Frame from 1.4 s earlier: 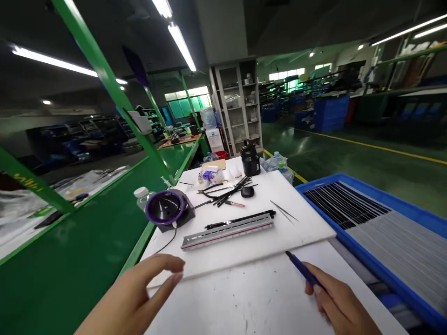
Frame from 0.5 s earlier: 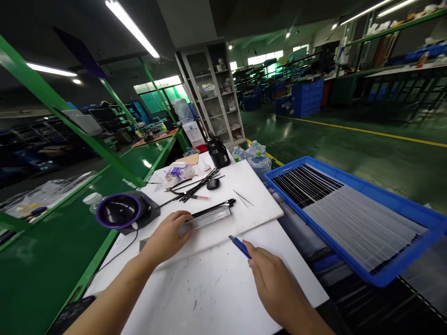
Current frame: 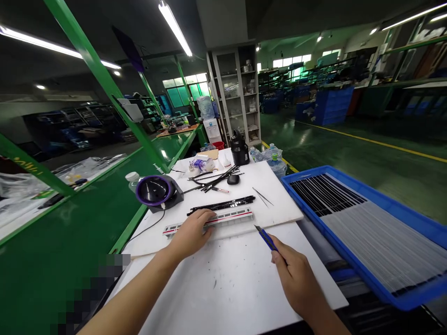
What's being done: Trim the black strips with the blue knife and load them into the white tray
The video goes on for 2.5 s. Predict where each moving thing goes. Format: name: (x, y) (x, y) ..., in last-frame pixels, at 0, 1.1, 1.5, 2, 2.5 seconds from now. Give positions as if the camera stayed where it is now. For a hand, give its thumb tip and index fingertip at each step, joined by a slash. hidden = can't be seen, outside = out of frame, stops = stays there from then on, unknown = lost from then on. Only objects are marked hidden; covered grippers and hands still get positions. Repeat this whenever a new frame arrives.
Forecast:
blue utility knife: (268, 240) (259, 246) (262, 244) (263, 242) (262, 238)
long white tray with red stripe: (210, 221) (219, 218) stops
left hand: (212, 228)/(217, 219) (223, 208)/(221, 208) (223, 208)/(219, 209) (221, 208)/(219, 210) (207, 204)/(205, 205)
right hand: (276, 252)/(267, 236) (274, 263)/(257, 248) (276, 259)/(260, 245) (275, 255)/(262, 245) (274, 251)/(262, 245)

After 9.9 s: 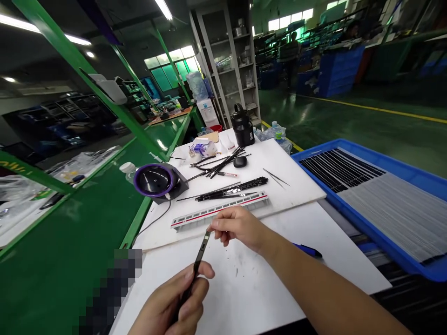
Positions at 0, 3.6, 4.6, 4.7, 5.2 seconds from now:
blue utility knife: (306, 250) outside hidden hidden hidden
thin black strip: (195, 272) outside outside outside outside
left hand: (195, 264)/(208, 274) outside outside outside outside
right hand: (211, 221)/(210, 230) outside outside stops

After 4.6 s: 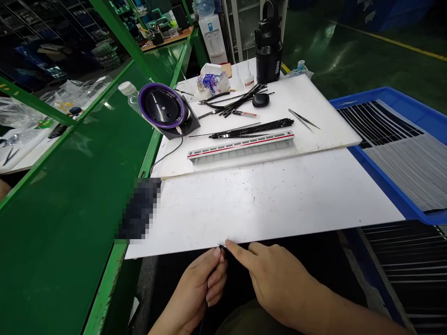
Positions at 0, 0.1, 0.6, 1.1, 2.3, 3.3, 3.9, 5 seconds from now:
thin black strip: (211, 277) (212, 277) (212, 274) (208, 279) (205, 284) stops
left hand: (222, 247)/(223, 264) (222, 247)/(223, 264) (222, 246)/(220, 267) (220, 250)/(213, 272) (220, 249)/(215, 266) (220, 250)/(217, 264) stops
right hand: (254, 266)/(227, 242) (255, 267)/(227, 242) (255, 268)/(227, 241) (261, 269)/(228, 245) (256, 271)/(227, 244) (260, 274)/(229, 244) (257, 270)/(228, 242) (257, 274)/(228, 244)

